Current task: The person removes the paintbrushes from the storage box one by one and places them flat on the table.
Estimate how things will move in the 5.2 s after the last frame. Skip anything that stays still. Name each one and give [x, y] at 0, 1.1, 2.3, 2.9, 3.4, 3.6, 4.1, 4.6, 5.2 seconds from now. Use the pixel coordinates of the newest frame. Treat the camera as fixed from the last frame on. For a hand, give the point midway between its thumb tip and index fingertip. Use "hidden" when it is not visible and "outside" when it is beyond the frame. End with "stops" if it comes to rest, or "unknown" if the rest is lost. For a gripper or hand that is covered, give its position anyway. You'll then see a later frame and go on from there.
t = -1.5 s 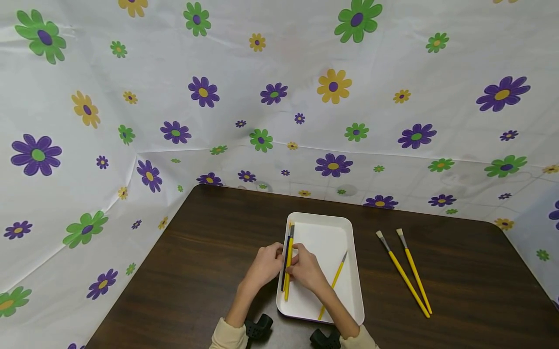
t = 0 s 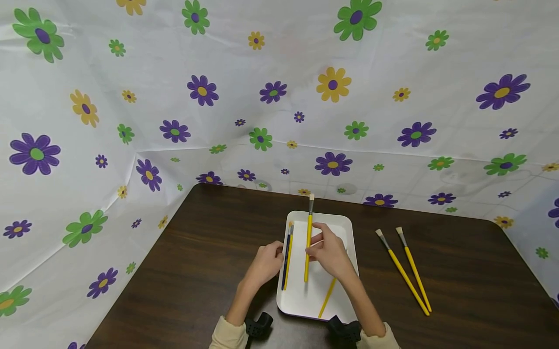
thick yellow flat paintbrush: [308, 239] [355, 229] [393, 246] [381, 260] [358, 258] stops
right hand: [313, 239] [360, 230] [400, 245] [388, 259] [388, 253] [387, 248] [375, 240] [354, 241] [333, 241]

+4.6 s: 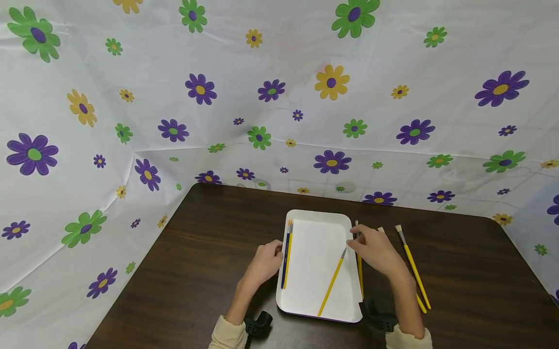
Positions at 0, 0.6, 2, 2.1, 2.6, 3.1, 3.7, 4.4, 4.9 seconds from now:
dark blue paintbrush with tan tip: [286, 256] [286, 256] [286, 256] [286, 256] [288, 256] [290, 257] [290, 257] [301, 247] [312, 238]
right hand: [354, 239] [332, 239] [289, 255] [290, 254] [289, 255] [292, 256] [293, 256] [303, 245] [315, 238]

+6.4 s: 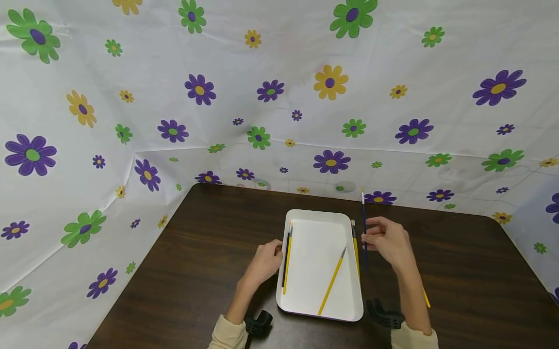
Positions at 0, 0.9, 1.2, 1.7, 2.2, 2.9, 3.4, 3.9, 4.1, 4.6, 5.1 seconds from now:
dark blue paintbrush with tan tip: [364, 229] [377, 239] [379, 249] [378, 256] [374, 259] [367, 262] stops
right hand: [369, 231] [383, 243] [386, 253] [388, 265] unknown

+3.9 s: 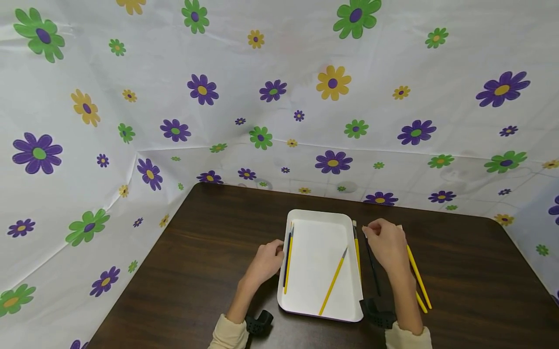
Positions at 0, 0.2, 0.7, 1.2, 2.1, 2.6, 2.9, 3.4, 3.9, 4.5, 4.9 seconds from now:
right hand: [372, 230] [369, 227] [358, 227] [349, 228] [323, 235] [311, 241] [304, 245] [295, 256] [293, 258] stops

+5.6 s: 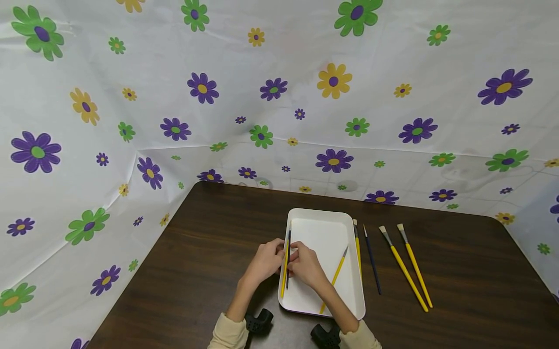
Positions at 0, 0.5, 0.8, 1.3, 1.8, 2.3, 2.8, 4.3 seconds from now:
thin dark blue fine-tip paintbrush: [288, 254] [290, 253] [291, 252] [292, 250] [296, 245] [308, 238] [319, 231] [351, 230]
right hand: [293, 258] [294, 255] [295, 254] [296, 253] [300, 248] [312, 240] [323, 235] [356, 232]

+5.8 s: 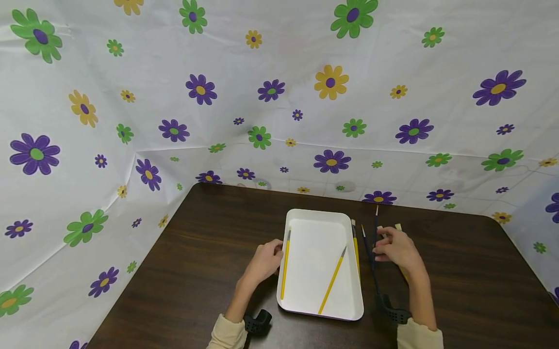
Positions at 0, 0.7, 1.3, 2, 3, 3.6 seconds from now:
thin dark blue fine-tip paintbrush: [376, 237] [383, 242] [385, 244] [380, 251] stops
right hand: [383, 241] [391, 246] [390, 251] [389, 255] [379, 244] [377, 241]

